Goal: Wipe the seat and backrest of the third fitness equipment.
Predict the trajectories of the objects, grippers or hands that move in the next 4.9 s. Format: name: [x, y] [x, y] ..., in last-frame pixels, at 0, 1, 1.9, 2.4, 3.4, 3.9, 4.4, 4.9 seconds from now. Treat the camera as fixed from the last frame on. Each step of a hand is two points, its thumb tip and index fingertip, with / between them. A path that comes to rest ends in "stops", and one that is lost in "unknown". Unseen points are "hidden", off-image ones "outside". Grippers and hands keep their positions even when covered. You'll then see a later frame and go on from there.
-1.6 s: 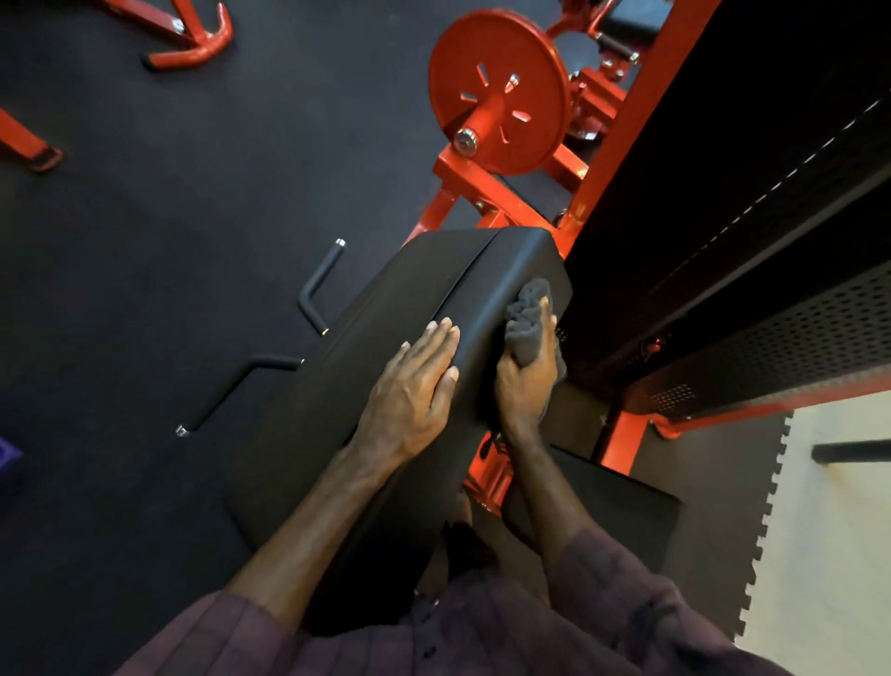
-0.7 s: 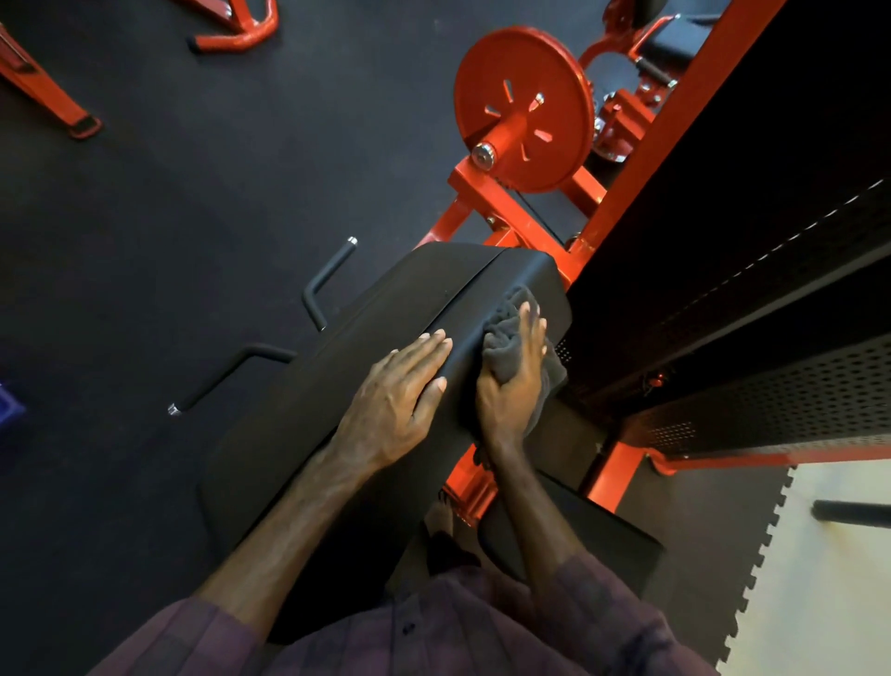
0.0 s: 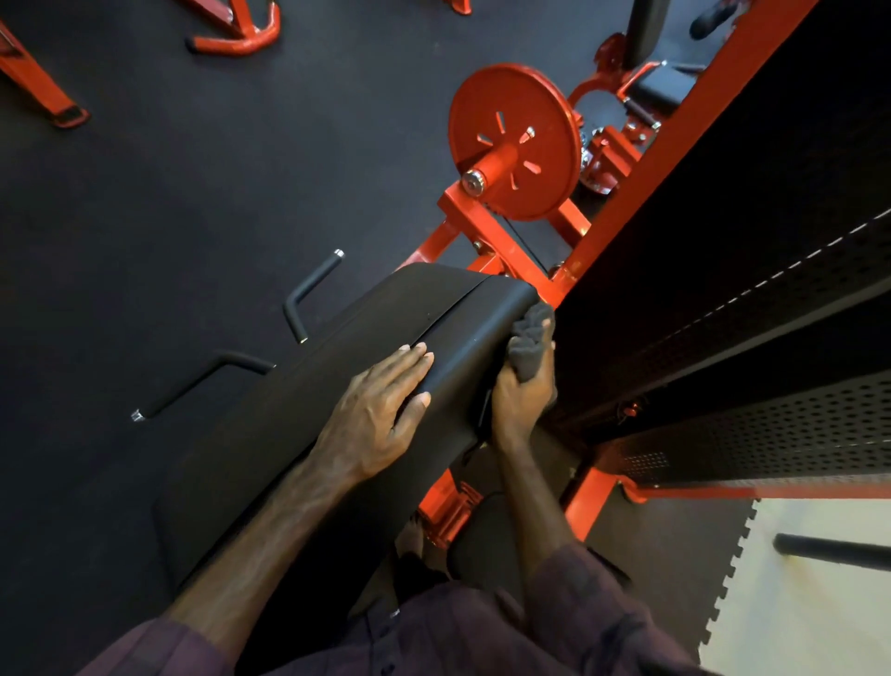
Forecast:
dark grey cleaning cloth: [530, 346] [483, 311] [434, 369] [414, 371] [287, 505] [226, 522] [161, 540] [199, 490]
left hand: [422, 394]/[425, 354] [413, 401]/[392, 353] [334, 461]/[323, 417] [300, 496]/[297, 447] [201, 588]/[183, 534] unknown
right hand: [501, 361]/[529, 326] [478, 341]/[443, 303] [436, 403]/[390, 365] [410, 406]/[378, 352] [266, 561]/[247, 498] unknown

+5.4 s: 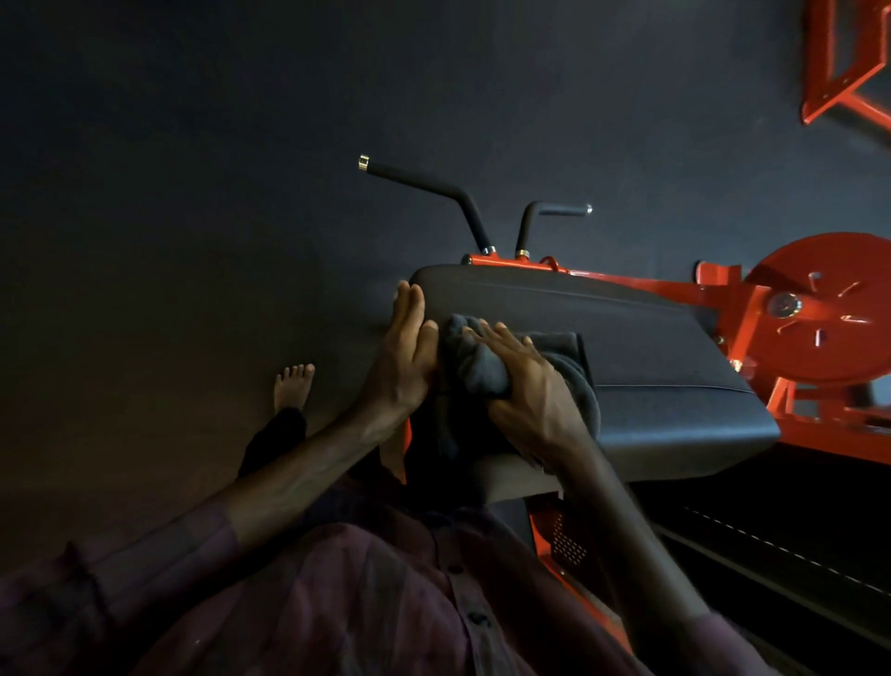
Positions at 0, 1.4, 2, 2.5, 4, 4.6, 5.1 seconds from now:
dark grey cleaning cloth: [515, 376] [588, 371] [615, 354] [630, 366] [691, 376] [734, 374] [721, 354]
left hand: [430, 326]/[413, 295] [477, 293]/[464, 268] [487, 291]/[472, 265] [526, 301]/[517, 276] [565, 294]/[563, 274] [576, 290]/[576, 271] [577, 287]/[575, 269]
right hand: [492, 404]/[473, 331] [562, 404]/[533, 338] [597, 371]/[574, 315] [605, 385]/[586, 328] [670, 398]/[651, 343] [712, 379]/[705, 337] [691, 361]/[675, 319]

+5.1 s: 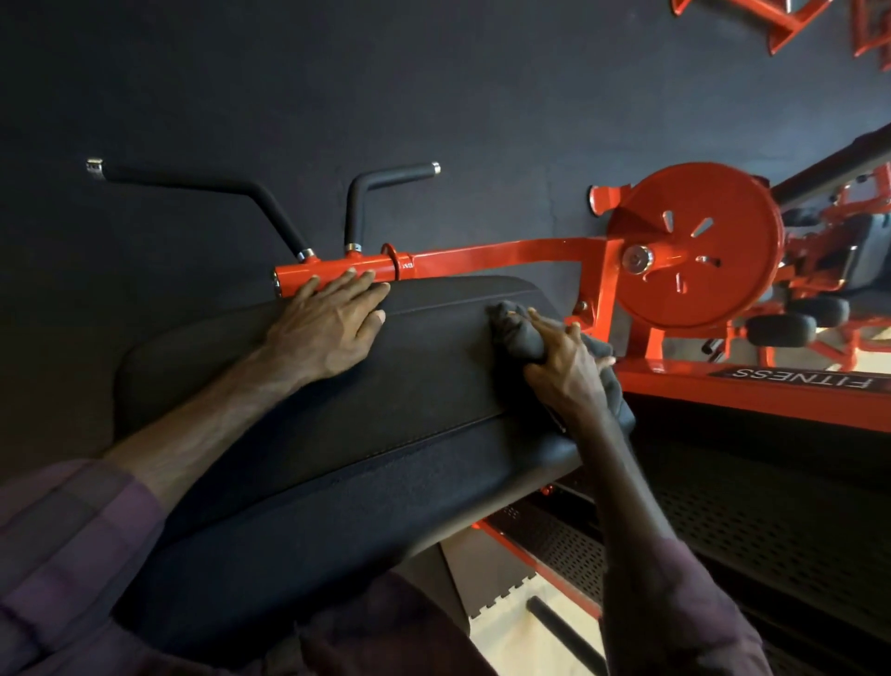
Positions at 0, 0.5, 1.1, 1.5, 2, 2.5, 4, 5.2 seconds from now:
dark grey cleaning cloth: [557, 355] [533, 315] [506, 302] [482, 310] [425, 330] [406, 313] [210, 349] [326, 325]
left hand: [378, 308]/[381, 279] [379, 310]/[382, 279] [360, 311]/[360, 280] [340, 316]/[340, 280] [307, 321]/[306, 283] [245, 335]/[244, 295] [108, 390]/[132, 364] [195, 320]/[212, 310]
right hand: [524, 373]/[508, 317] [514, 335]/[494, 277] [488, 326]/[476, 271] [458, 338]/[444, 284] [411, 358]/[387, 296] [395, 348]/[366, 283] [200, 388]/[145, 330] [297, 359]/[264, 308]

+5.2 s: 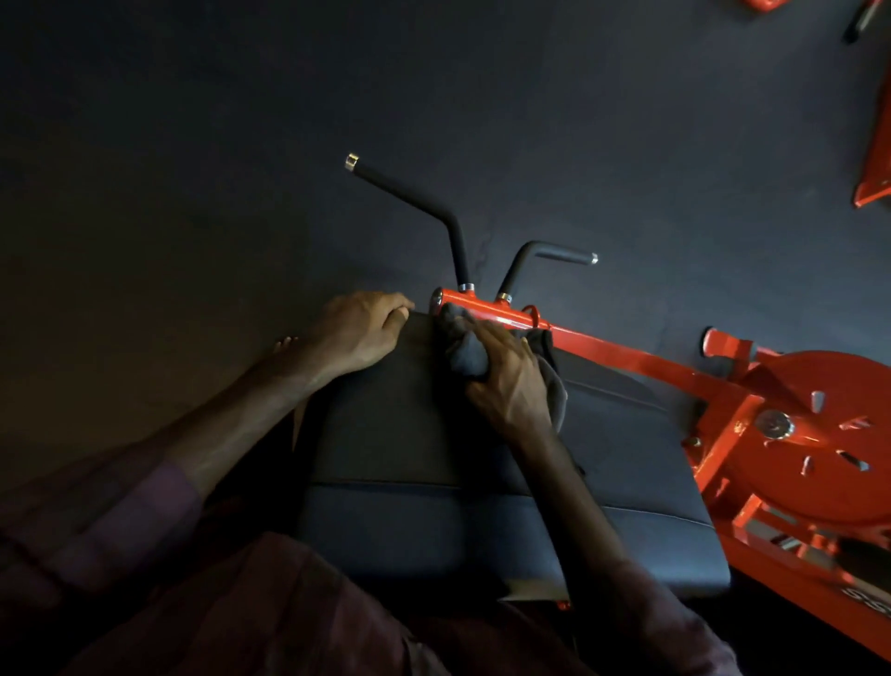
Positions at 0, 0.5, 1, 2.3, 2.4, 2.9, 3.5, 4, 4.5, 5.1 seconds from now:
dark grey cleaning cloth: [498, 360] [525, 356] [580, 372] [628, 389] [649, 393] [663, 393] [614, 363] [555, 338] [503, 325] [379, 302]
left hand: [402, 310]/[410, 307] [446, 323]/[440, 321] [470, 329]/[462, 319] [527, 344]/[523, 335] [527, 343]/[523, 334] [535, 342]/[530, 334] [487, 332]/[479, 314] [407, 326]/[402, 303] [364, 350]/[345, 306] [322, 408]/[322, 366]
right hand: [464, 376]/[455, 324] [504, 370]/[501, 320] [548, 379]/[549, 341] [605, 395]/[604, 360] [630, 396]/[632, 368] [648, 380]/[648, 380] [582, 349]/[591, 354] [514, 325]/[524, 325] [443, 313]/[454, 309] [318, 321]/[340, 292]

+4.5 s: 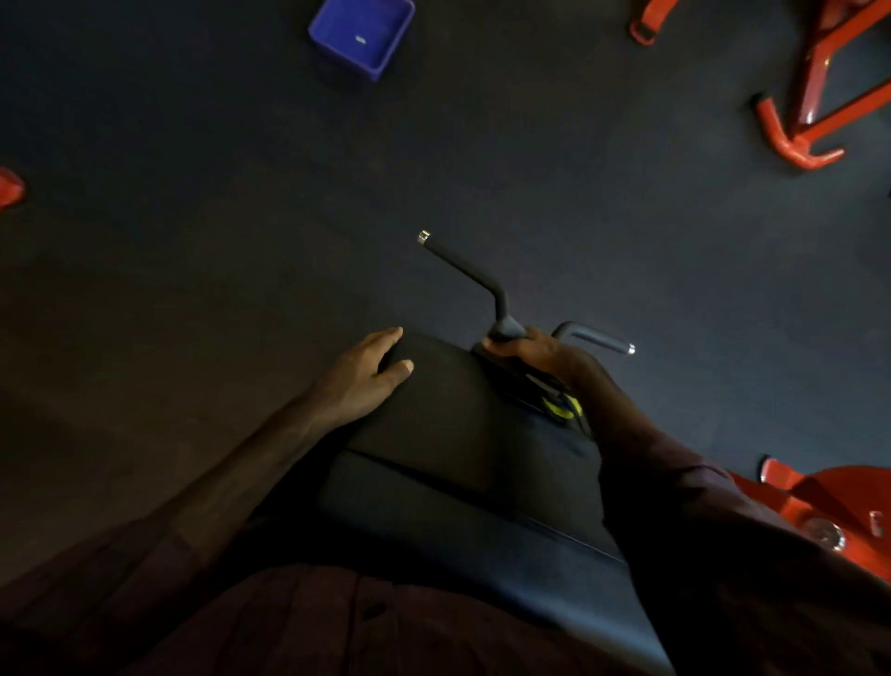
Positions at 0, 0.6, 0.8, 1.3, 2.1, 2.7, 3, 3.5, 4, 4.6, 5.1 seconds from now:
dark grey cleaning cloth: [532, 371] [427, 330] [401, 344] [331, 424] [301, 536] outside [279, 576] [364, 624] [520, 666] outside [778, 662]
left hand: [409, 359]/[399, 326] [366, 394]/[372, 363] [313, 417]/[331, 404] [265, 448]/[287, 438] [248, 462]/[277, 453] [371, 562]/[411, 555] [383, 559]/[434, 556] [439, 600]/[502, 591] [618, 658]/[664, 638] outside/[711, 617] [677, 555]/[665, 519]
right hand: [480, 350]/[489, 353] [376, 332]/[396, 320] [356, 362]/[376, 346] [298, 458]/[319, 440] [217, 644]/[238, 607] outside [327, 607]/[325, 597] [421, 630]/[400, 620] outside outside [768, 602]/[764, 610]

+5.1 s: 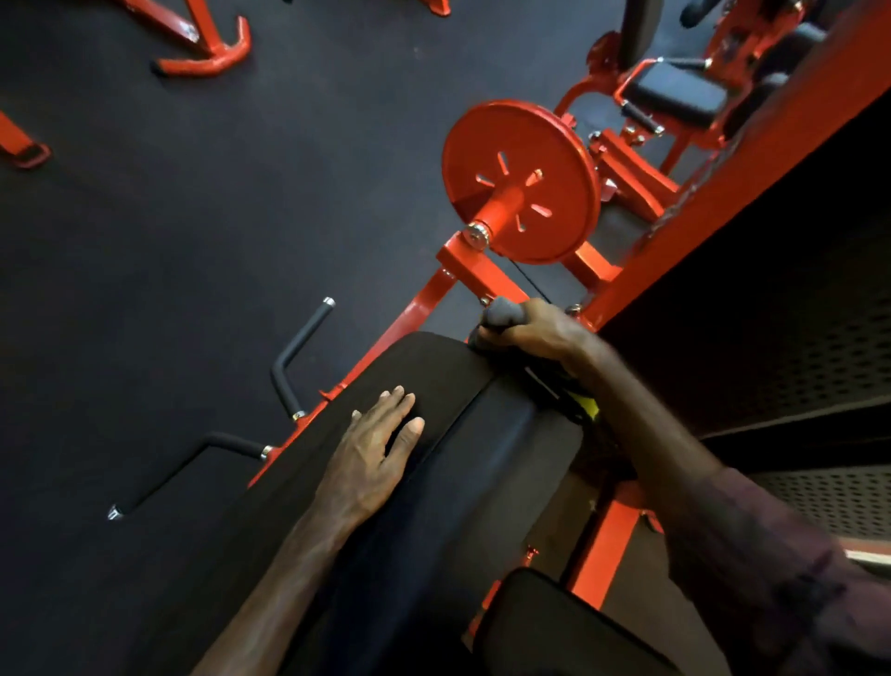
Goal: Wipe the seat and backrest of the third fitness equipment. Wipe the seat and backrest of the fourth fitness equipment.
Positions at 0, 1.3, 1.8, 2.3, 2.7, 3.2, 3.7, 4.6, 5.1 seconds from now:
dark grey cleaning cloth: [529, 348] [297, 425] [181, 548] outside outside outside outside outside outside
left hand: [413, 422]/[409, 394] [208, 529]/[214, 514] [119, 660]/[123, 634] outside outside outside outside outside outside
right hand: [482, 339]/[492, 341] [279, 450]/[295, 434] [151, 601]/[171, 566] outside outside outside outside outside outside

